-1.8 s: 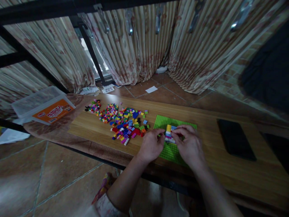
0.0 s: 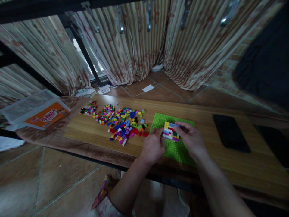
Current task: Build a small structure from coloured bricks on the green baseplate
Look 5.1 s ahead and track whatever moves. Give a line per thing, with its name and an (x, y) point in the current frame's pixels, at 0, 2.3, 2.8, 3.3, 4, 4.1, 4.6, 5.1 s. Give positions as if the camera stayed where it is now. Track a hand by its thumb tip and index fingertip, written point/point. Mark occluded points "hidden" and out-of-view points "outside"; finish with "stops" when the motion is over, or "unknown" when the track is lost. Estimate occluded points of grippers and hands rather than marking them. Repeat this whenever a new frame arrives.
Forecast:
white brick: hidden hidden (171, 125) (164, 132) (166, 131) (166, 131) (168, 132) (168, 132)
left hand: (163, 138)/(165, 129) (143, 127)/(150, 122) (150, 131)/(153, 125) (161, 139)/(164, 132) (163, 141)/(166, 132) (163, 140)/(166, 132) (161, 138)/(162, 129) (164, 141)/(169, 129)

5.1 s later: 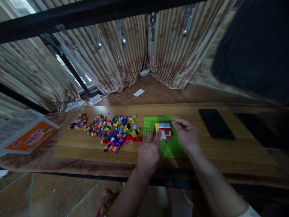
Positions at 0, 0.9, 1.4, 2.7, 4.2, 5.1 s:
left hand: (157, 143)/(160, 131) (113, 133)/(117, 128) (107, 142)/(110, 135) (162, 136)/(166, 130) (162, 129)/(157, 125) (162, 129)/(156, 126)
right hand: (172, 121)/(170, 121) (170, 125)/(169, 124) (169, 126)/(168, 125) (166, 136)/(162, 132) (170, 129)/(169, 128) (167, 130)/(168, 129)

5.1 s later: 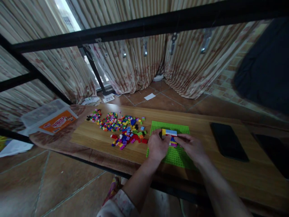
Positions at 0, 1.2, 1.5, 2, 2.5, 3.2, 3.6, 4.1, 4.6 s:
red brick: (144, 141) (144, 141) (142, 142) (166, 133) (165, 141) stops
left hand: (168, 135)/(163, 131) (106, 123)/(106, 121) (109, 124)/(108, 121) (141, 130)/(141, 129) (158, 141)/(161, 140) (160, 143)/(165, 140) (161, 142)/(166, 142) (162, 141)/(165, 143) (161, 141)/(165, 144)
right hand: (174, 137)/(175, 136) (146, 145)/(143, 141) (145, 144)/(141, 141) (166, 136)/(165, 133) (165, 143)/(162, 140) (165, 144)/(164, 141) stops

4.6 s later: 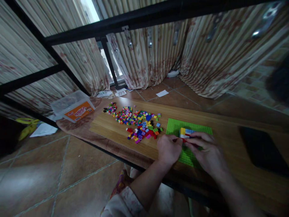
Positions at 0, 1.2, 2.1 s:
left hand: (180, 139)/(183, 143) (139, 138)/(143, 136) (188, 139)/(185, 147)

